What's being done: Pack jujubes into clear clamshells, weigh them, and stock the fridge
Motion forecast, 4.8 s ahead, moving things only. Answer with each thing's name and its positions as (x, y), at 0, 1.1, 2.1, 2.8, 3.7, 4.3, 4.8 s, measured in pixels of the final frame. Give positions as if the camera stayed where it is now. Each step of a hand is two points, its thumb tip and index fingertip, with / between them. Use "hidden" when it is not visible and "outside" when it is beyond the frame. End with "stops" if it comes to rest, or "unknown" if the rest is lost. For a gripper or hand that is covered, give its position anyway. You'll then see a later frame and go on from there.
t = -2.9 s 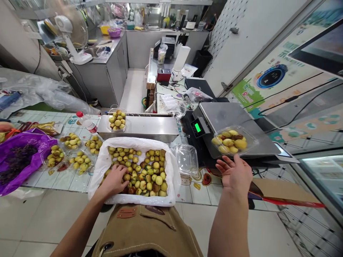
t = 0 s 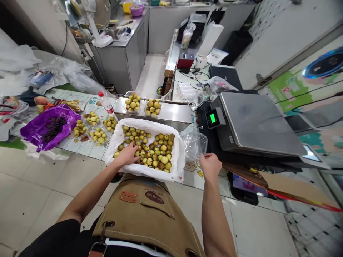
clear clamshell of jujubes: (196, 146) (148, 152) (185, 160) hidden (161, 144) (159, 146) (159, 147)
left hand: (140, 157)/(138, 152) (147, 150)/(148, 138) (170, 170)/(172, 155) (157, 142)/(153, 134) (143, 135)/(128, 125) (146, 140)/(142, 133) (150, 145)/(152, 135)
right hand: (202, 155)/(204, 156) (148, 155)/(154, 155) (185, 172)/(191, 172) unknown

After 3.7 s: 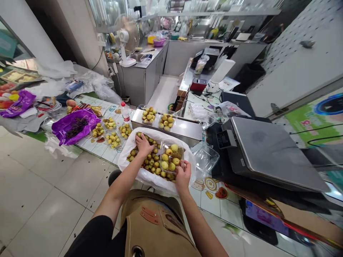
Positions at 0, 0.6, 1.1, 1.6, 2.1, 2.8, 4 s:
clear clamshell of jujubes: (171, 157) (168, 158) (168, 158) (168, 157) (169, 157) (171, 157) (267, 161)
left hand: (154, 146)/(142, 134) (157, 151)/(154, 144) (159, 156)/(163, 147) (165, 156)/(165, 151) (158, 147)/(157, 145) (170, 149)/(172, 148) (172, 156)/(173, 155)
right hand: (177, 167)/(180, 163) (174, 165)/(178, 162) (175, 165)/(178, 162) (175, 165)/(178, 162) (173, 164)/(178, 162) (176, 166)/(179, 162) (274, 175)/(285, 180)

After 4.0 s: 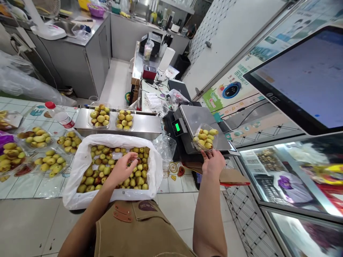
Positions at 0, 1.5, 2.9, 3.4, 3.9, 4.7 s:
clear clamshell of jujubes: (205, 138) (204, 139) (146, 121) stops
clear clamshell of jujubes: (167, 146) (167, 146) (167, 146) (165, 146) (147, 158) (139, 161)
yellow-green jujube: hidden (138, 156) (126, 157) (125, 154) (140, 165) hidden
left hand: (137, 160)/(138, 156) (135, 153)/(139, 155) (128, 152)/(124, 151) (129, 154)/(124, 151) (147, 169)/(142, 161) (114, 159)/(106, 146)
right hand: (210, 148)/(215, 150) (146, 155)/(147, 145) (154, 127)/(155, 127) (170, 156)/(172, 156) (154, 167)/(160, 170) (145, 165)/(150, 168)

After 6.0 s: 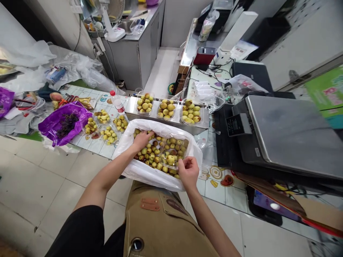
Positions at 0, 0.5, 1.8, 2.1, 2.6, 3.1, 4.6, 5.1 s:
clear clamshell of jujubes: (175, 152) (175, 153) (167, 152) (158, 152) (149, 150) stops
left hand: (149, 139)/(153, 133) (154, 140)/(153, 133) (161, 146)/(160, 136) (152, 148)/(153, 143) (144, 147)/(144, 144) (144, 147)/(144, 143) stops
right hand: (179, 159)/(185, 164) (179, 159)/(184, 163) (174, 166)/(179, 164) (173, 157)/(174, 156) (176, 149)/(176, 145) (175, 148)/(176, 144) (167, 155)/(168, 150) (169, 148)/(171, 145)

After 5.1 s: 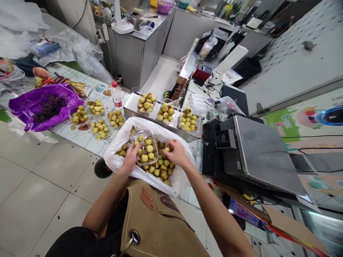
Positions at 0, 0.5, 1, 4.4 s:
clear clamshell of jujubes: (145, 148) (144, 149) (146, 153) (242, 157)
left hand: (141, 143)/(140, 142) (140, 144)/(142, 144) (141, 146)/(143, 141) (152, 154)/(152, 149)
right hand: (164, 150)/(166, 148) (141, 146)/(140, 141) (139, 144)/(140, 141) (240, 174)/(244, 169)

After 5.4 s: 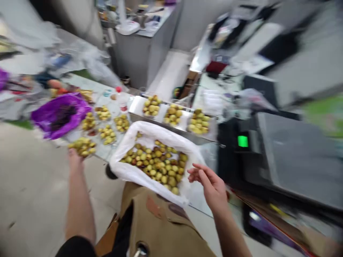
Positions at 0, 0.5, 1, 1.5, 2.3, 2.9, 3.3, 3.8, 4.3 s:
clear clamshell of jujubes: (83, 147) (85, 149) (86, 151) (143, 151) (154, 159) (156, 162) (160, 172) (170, 165) (172, 171)
empty clear clamshell tray: (209, 156) (207, 166) (217, 171) (149, 155) (156, 159) (157, 161) (162, 172) (172, 165) (173, 170)
right hand: (199, 170)/(192, 166) (210, 175)/(211, 174) (230, 182)/(232, 181) (165, 154)/(165, 158) (175, 166)/(171, 167) (171, 168)/(171, 168) (179, 174)/(179, 175) (182, 183)/(186, 187) (187, 186)/(192, 192)

